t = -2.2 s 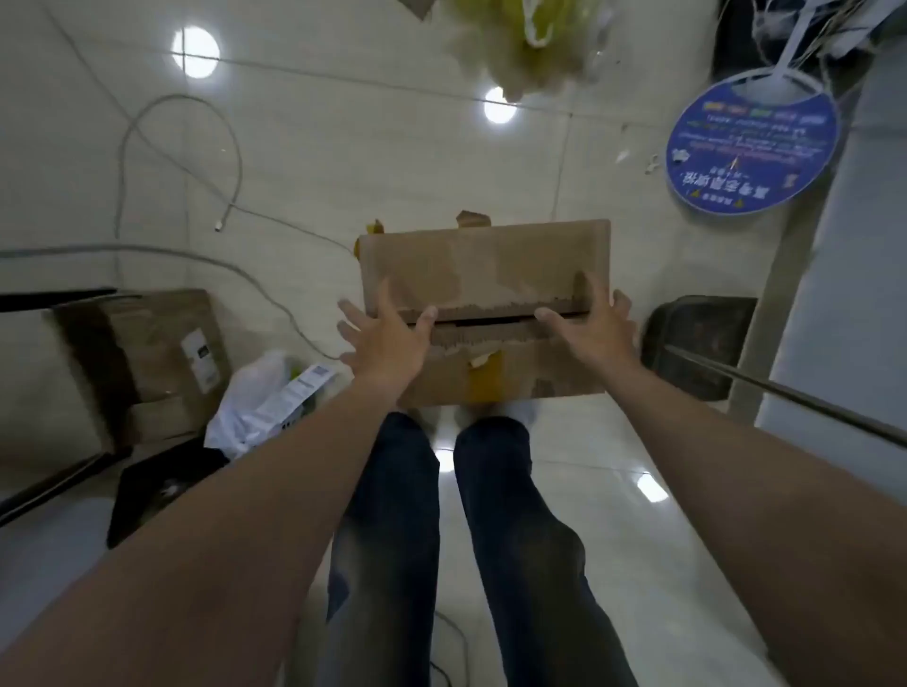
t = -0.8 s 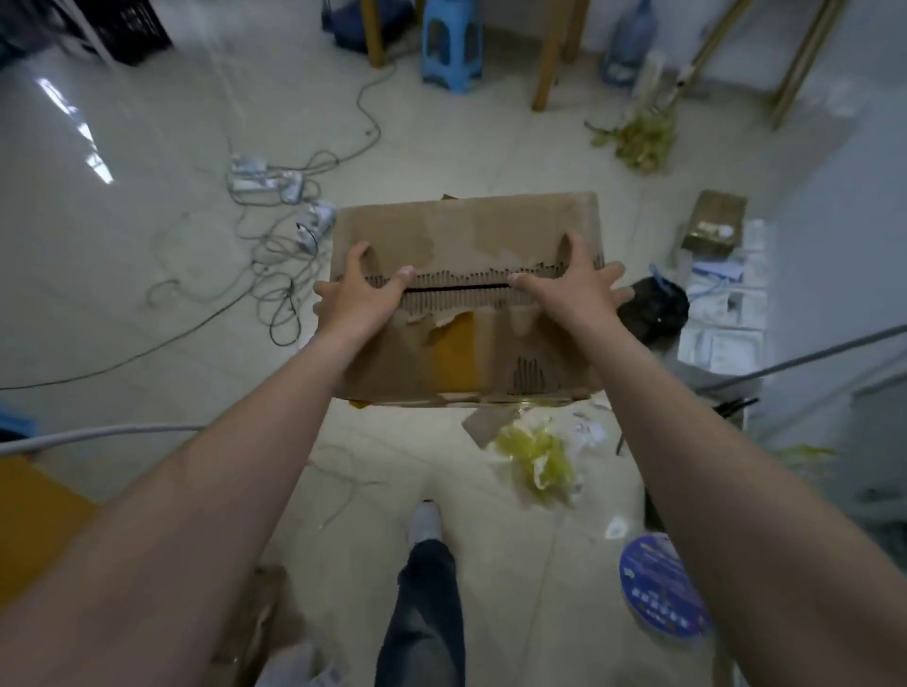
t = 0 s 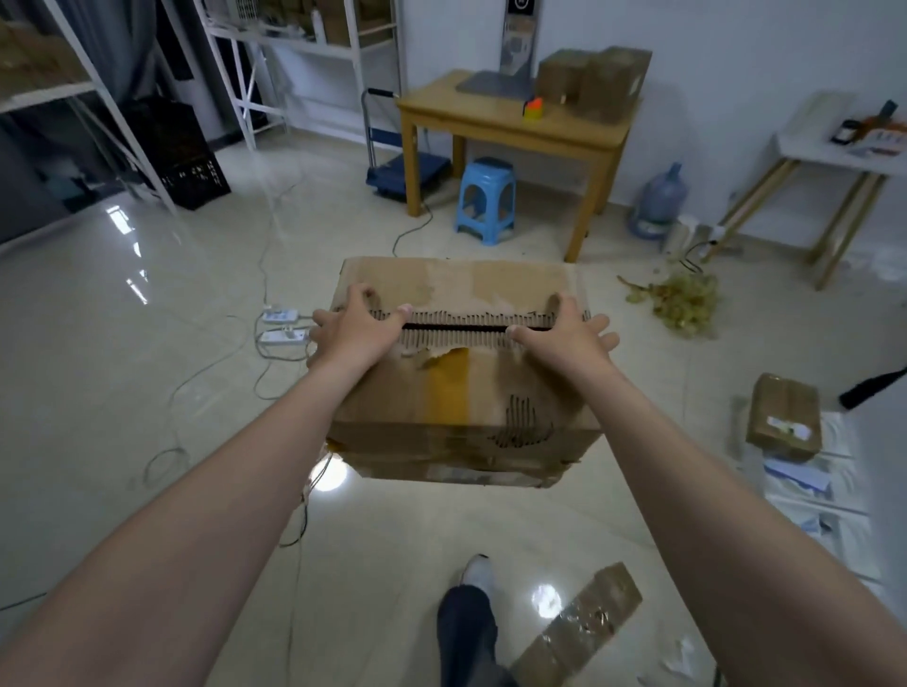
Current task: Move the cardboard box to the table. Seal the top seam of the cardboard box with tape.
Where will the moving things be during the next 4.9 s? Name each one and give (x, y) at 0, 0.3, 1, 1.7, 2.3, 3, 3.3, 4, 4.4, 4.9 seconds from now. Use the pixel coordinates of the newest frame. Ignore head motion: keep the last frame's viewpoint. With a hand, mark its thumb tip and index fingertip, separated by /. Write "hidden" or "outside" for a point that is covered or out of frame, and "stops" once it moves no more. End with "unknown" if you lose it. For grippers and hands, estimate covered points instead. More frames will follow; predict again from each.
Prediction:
worn cardboard box with yellow tape patch: (461, 365) (473, 245) (461, 111) (499, 54) (495, 27) (494, 28) (504, 30) stops
blue and orange tape dispenser: (533, 108) (533, 108) (533, 108) (533, 108) (533, 108) (533, 108) (533, 108) (536, 105) (550, 63) outside
left hand: (408, 305)/(368, 292) (436, 199)/(407, 196) (440, 88)/(422, 92) (483, 37)/(471, 41) (482, 11)/(473, 15) (489, 24)/(482, 29) (499, 30)/(490, 32) (537, 40)/(530, 40) (537, 32)/(533, 33) outside/(532, 2)
right hand: (510, 323)/(560, 295) (511, 218)/(546, 208) (484, 101)/(506, 96) (517, 45)/(532, 46) (512, 19)/(523, 19) (513, 34)/(520, 33) (542, 35)/(539, 37) (537, 108)/(541, 113) (554, 68)/(554, 68) outside/(540, 0)

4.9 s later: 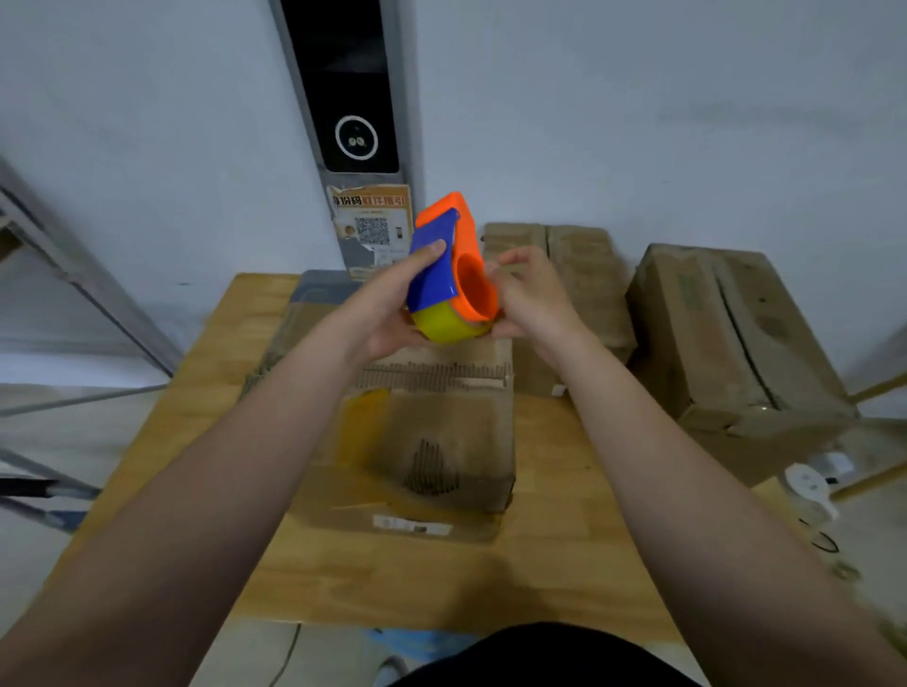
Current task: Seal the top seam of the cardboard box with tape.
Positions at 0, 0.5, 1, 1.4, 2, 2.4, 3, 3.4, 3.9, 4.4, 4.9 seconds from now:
worn cardboard box with yellow tape patch: (397, 411) (372, 419) (414, 418) (588, 476) (721, 544) (753, 597) stops
blue and orange tape dispenser: (451, 272) (436, 307) (515, 321) (726, 369) (819, 406) (872, 390) outside (845, 397) (818, 413) (843, 428) outside
left hand: (448, 248)/(454, 268) (317, 300)/(268, 286) (368, 347)/(327, 330) (504, 395)/(434, 367) (576, 411)/(564, 390) (740, 330)/(728, 364) (781, 346)/(807, 387) (717, 375)/(743, 386) (702, 388)/(727, 392) (716, 411)/(751, 420) (756, 414)/(797, 433)
right hand: (485, 267)/(489, 265) (444, 297)/(439, 312) (521, 313)/(514, 326) (723, 360)/(697, 368) (844, 391)/(780, 399) outside/(840, 350) outside/(880, 350) outside/(839, 349) (890, 367)/(796, 396) outside/(827, 420) outside/(880, 423)

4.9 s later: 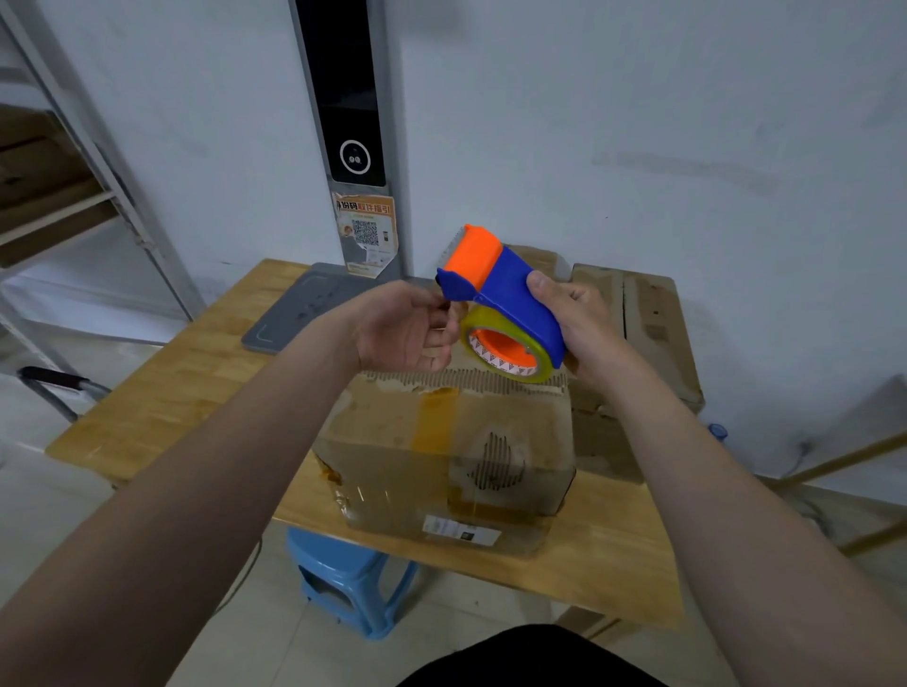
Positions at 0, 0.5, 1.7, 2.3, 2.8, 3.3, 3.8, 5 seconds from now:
blue and orange tape dispenser: (502, 306) (489, 318) (497, 343) (496, 327) (467, 317) (477, 298) (475, 295) (535, 369)
left hand: (452, 302)/(460, 307) (437, 310)/(438, 306) (425, 338)/(436, 335) (436, 329)/(444, 327) (426, 300)/(430, 300) (421, 276)/(425, 282) (396, 274)/(398, 277) (252, 361)/(255, 369)
right hand: (523, 276)/(508, 305) (491, 308)/(500, 327) (501, 307)/(495, 336) (509, 306)/(491, 326) (484, 304)/(490, 269) (483, 315)/(502, 248) (491, 320)/(495, 251) (561, 367)/(521, 338)

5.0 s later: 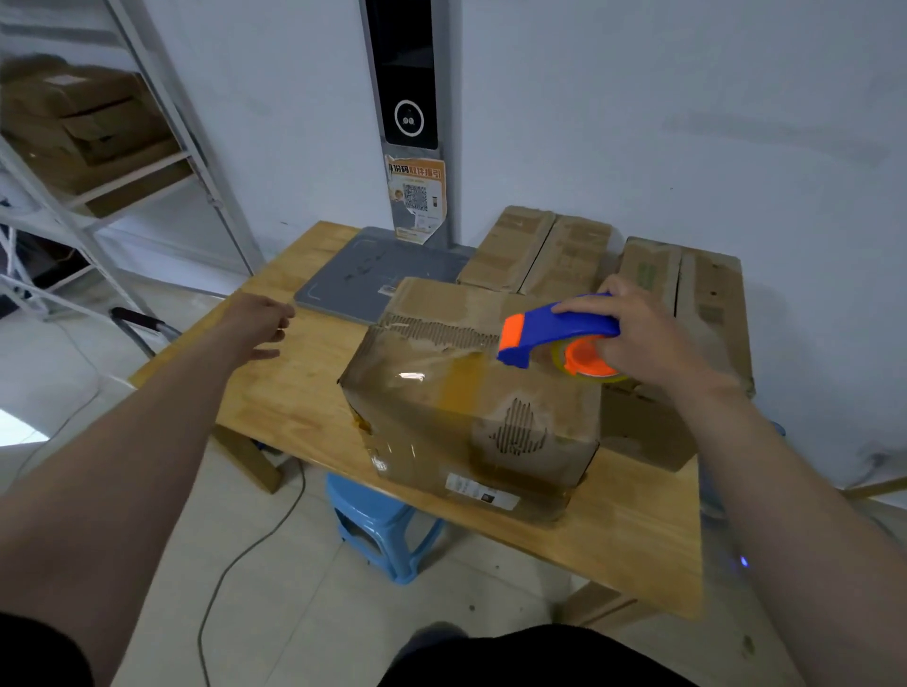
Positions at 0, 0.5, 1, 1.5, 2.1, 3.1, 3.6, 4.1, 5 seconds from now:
worn cardboard box with yellow tape patch: (472, 399) (472, 399) (472, 399) (472, 394) (469, 388) (478, 381) stops
blue and orange tape dispenser: (564, 337) (559, 306) (570, 307) (524, 294) (483, 268) (480, 311) (477, 318) stops
left hand: (295, 309)/(297, 318) (457, 330)/(466, 322) (447, 324)/(436, 331) (391, 323)/(417, 319) (336, 273)/(353, 298) (308, 310)/(306, 310) (344, 343)/(340, 351) (378, 374)/(375, 390) (378, 376)/(370, 383)
right hand: (593, 337)/(552, 304) (597, 312)/(547, 278) (610, 312)/(566, 269) (559, 298)/(517, 258) (522, 269)/(475, 231) (519, 316)/(479, 281) (507, 325)/(476, 292) stops

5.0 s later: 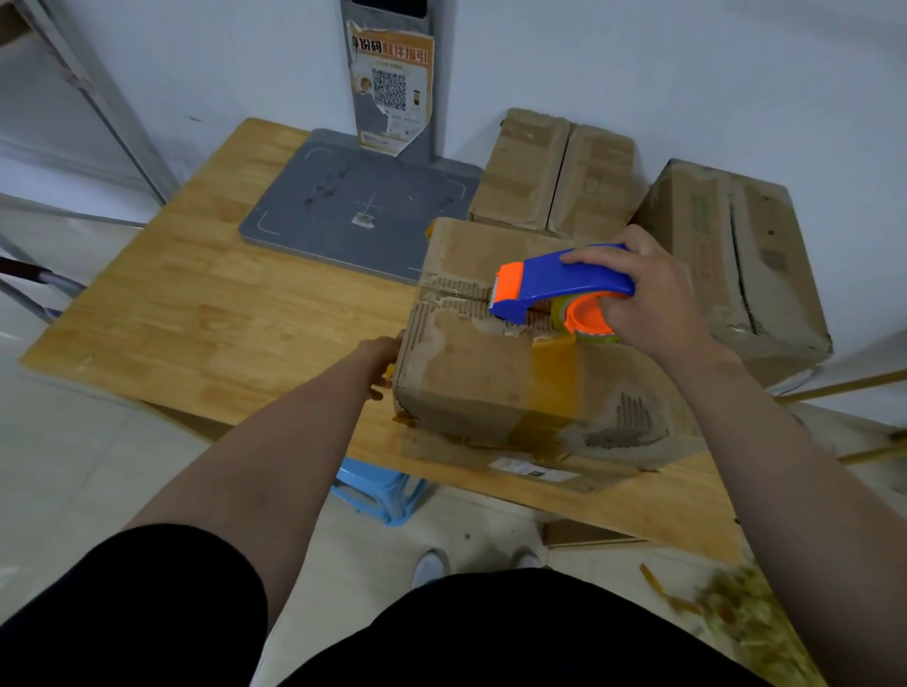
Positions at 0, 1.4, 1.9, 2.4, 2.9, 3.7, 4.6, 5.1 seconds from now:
worn cardboard box with yellow tape patch: (550, 357) (552, 368) (548, 366) (548, 367) (553, 368) (558, 368) (440, 351) (440, 349)
blue and orange tape dispenser: (565, 290) (574, 296) (580, 289) (647, 282) (645, 298) (644, 298) (518, 287) (569, 288)
left hand: (404, 351)/(387, 356) (481, 290)/(454, 297) (459, 276)/(434, 284) (462, 277)/(437, 294) (447, 278)/(412, 270) (564, 334)/(544, 292) (410, 284)/(379, 247) (409, 286)/(383, 247)
right hand: (611, 299)/(567, 256) (610, 301)/(577, 252) (627, 301)/(591, 248) (696, 295)/(668, 241) (684, 305)/(655, 257) (682, 306)/(656, 257) (564, 297)/(526, 240) (620, 295)/(584, 236)

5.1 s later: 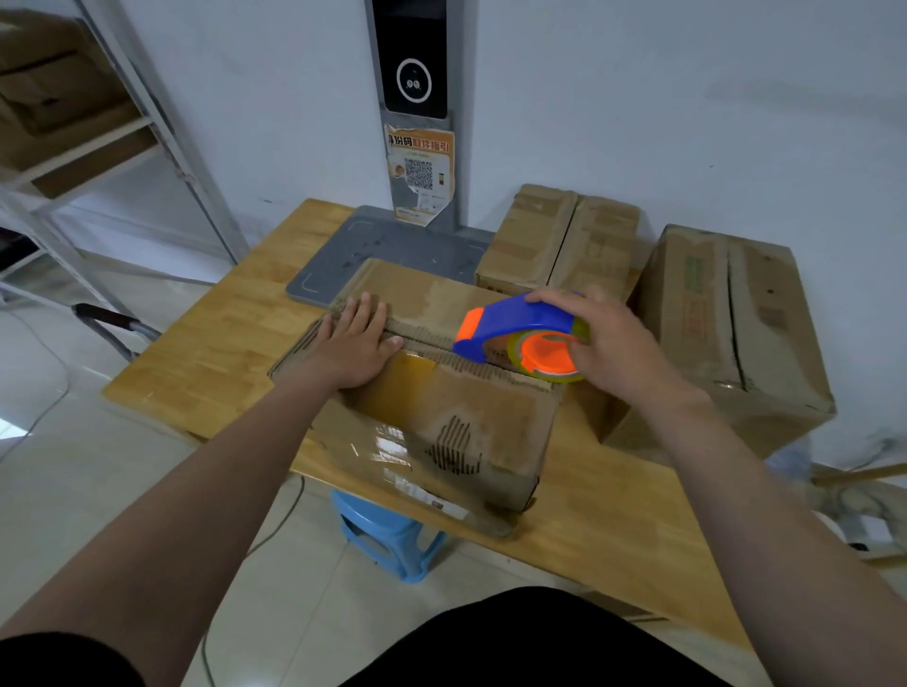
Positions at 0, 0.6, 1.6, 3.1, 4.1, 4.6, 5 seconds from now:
worn cardboard box with yellow tape patch: (422, 391) (423, 394) (429, 393) (419, 389) (402, 375) stops
blue and orange tape dispenser: (523, 337) (537, 354) (556, 358) (575, 380) (574, 380) (585, 388) (619, 409)
left hand: (398, 335)/(381, 302) (405, 330)/(405, 311) (453, 364)/(459, 347) (527, 416)/(479, 346) (488, 399)/(485, 342) (495, 384)/(502, 345) (496, 384)/(503, 343)
right hand: (573, 344)/(531, 292) (584, 360)/(543, 312) (607, 372)/(569, 312) (621, 405)/(589, 342) (622, 399)/(586, 344) (630, 413)/(605, 354) (662, 442)/(643, 384)

